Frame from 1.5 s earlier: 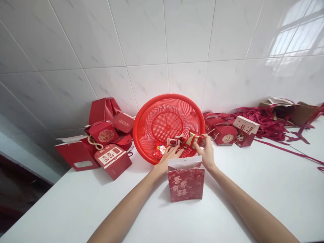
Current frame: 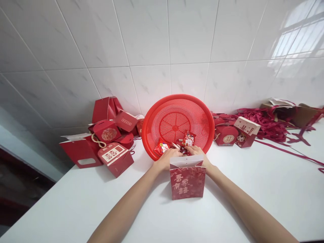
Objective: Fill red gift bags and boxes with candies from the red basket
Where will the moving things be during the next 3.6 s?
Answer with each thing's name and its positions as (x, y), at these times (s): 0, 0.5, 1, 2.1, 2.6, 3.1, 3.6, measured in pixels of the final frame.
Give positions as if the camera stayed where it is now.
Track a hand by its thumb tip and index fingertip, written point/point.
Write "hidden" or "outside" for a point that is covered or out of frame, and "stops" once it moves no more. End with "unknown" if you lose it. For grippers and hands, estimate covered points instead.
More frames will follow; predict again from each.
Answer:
left hand: (182, 160)/(180, 161) (182, 159)/(181, 158) (182, 158)/(181, 147) (179, 150)/(182, 145) (177, 144)/(179, 138) (182, 153)/(185, 153) (183, 157)/(184, 155)
right hand: (184, 156)/(182, 150) (182, 157)/(182, 154) (182, 157)/(180, 148) (187, 150)/(184, 147) (187, 149)/(187, 145) (190, 143)/(196, 143) (190, 142)/(196, 144)

